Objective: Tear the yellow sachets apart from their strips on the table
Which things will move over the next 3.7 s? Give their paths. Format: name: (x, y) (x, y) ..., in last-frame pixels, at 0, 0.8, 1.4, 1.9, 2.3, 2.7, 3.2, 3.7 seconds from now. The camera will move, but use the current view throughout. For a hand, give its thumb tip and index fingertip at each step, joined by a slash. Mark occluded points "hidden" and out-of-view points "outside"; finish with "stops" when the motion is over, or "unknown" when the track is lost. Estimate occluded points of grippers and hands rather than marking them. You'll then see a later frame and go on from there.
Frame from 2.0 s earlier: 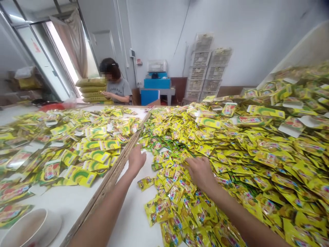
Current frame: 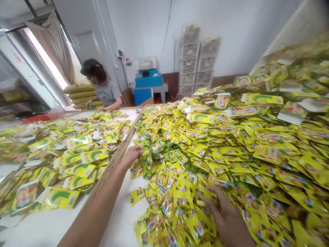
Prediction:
small yellow carton: hidden outside outside (213, 227) (175, 237) (177, 237) (178, 234) (78, 156)
bunch of yellow and green sachets: hidden (203, 200) (240, 204) (281, 208) (198, 201) (194, 206) hidden hidden
left hand: (146, 149)/(143, 151) (208, 211)/(190, 196) outside (238, 244)/(223, 216) (188, 236)/(185, 221) (189, 229)/(184, 215) (185, 226)/(180, 208) (104, 166)/(84, 159)
right hand: (203, 195)/(203, 190) (207, 209)/(208, 204) unknown

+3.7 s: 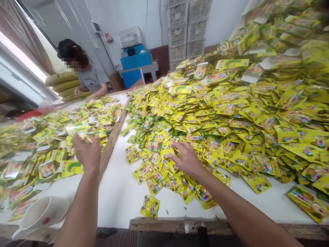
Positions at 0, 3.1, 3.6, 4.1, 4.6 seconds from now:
small yellow carton: hidden (164, 152) (173, 141) (171, 152) (171, 154)
left hand: (102, 135)/(86, 133) (159, 143)/(157, 130) (179, 148)/(170, 141) (169, 149)/(166, 145) (172, 150)/(169, 146)
right hand: (169, 154)/(170, 149) (183, 141)/(182, 139) (184, 141)/(185, 142) (189, 138)/(189, 138) (185, 142)/(186, 142)

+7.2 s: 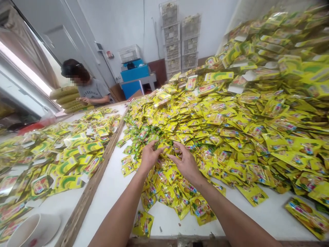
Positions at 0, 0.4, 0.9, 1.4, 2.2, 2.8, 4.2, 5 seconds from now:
small yellow carton: (162, 100) (162, 100) (162, 100) (162, 100) (164, 101) (153, 162) (162, 169) (158, 169)
bunch of yellow and green sachets: (164, 149) (167, 155) (169, 154) (168, 155) (178, 152) (175, 155) (174, 156) hidden
left hand: (165, 147)/(162, 142) (166, 153)/(161, 152) (169, 160)/(166, 156) (171, 161)/(167, 151) (170, 101)/(165, 101) (153, 163)/(151, 155) (162, 167)/(160, 163) (157, 164)/(157, 161)
right hand: (169, 153)/(172, 144) (168, 156)/(170, 152) (171, 152)/(176, 149) (169, 156)/(169, 157) (175, 150)/(177, 148) (174, 156)/(176, 154) (172, 159)/(177, 161) (167, 157)/(168, 160)

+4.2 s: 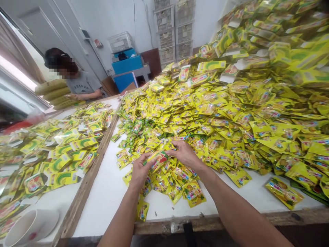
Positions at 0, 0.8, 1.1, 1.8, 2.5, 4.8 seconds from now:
left hand: (156, 158)/(155, 155) (151, 156)/(151, 153) (152, 156)/(151, 154) (104, 142)/(99, 140) (147, 144)/(144, 143) unknown
right hand: (166, 150)/(170, 152) (160, 148)/(162, 151) (154, 158)/(155, 159) (176, 143)/(178, 141) (164, 146)/(166, 142) (243, 60)/(249, 59)

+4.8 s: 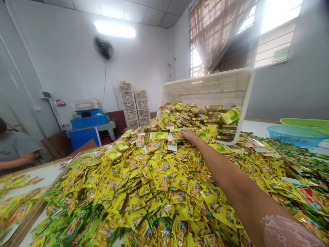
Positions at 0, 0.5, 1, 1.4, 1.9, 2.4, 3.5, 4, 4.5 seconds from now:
small yellow carton: (177, 137) (161, 144) outside outside outside outside outside outside outside
right hand: (176, 135)/(180, 135) (160, 147)/(164, 147) outside outside/(122, 246) outside outside/(125, 245) outside outside outside

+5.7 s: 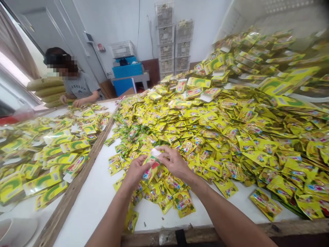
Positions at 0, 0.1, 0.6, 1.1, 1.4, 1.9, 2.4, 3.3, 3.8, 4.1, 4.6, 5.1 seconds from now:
small yellow carton: (151, 165) (117, 150) hidden hidden hidden hidden hidden hidden hidden hidden hidden hidden
green sachet: hidden hidden hidden hidden (153, 157) (150, 156) (159, 150) (148, 153) (154, 154) (154, 154) hidden hidden
yellow sachet: hidden hidden hidden (167, 148) (167, 150) (166, 155) (165, 154) (164, 151) (161, 153) (163, 153) hidden hidden
left hand: (155, 162)/(154, 157) (121, 148)/(117, 147) (129, 150)/(126, 150) unknown
right hand: (160, 156)/(157, 151) (174, 146)/(172, 146) (180, 151)/(178, 147) (166, 150)/(168, 149) (164, 151)/(167, 149) (164, 158)/(167, 160) (161, 153)/(164, 152) (164, 149)/(169, 156) (163, 150)/(165, 156) (158, 153)/(161, 157) (169, 140)/(174, 139) (168, 151)/(165, 150)

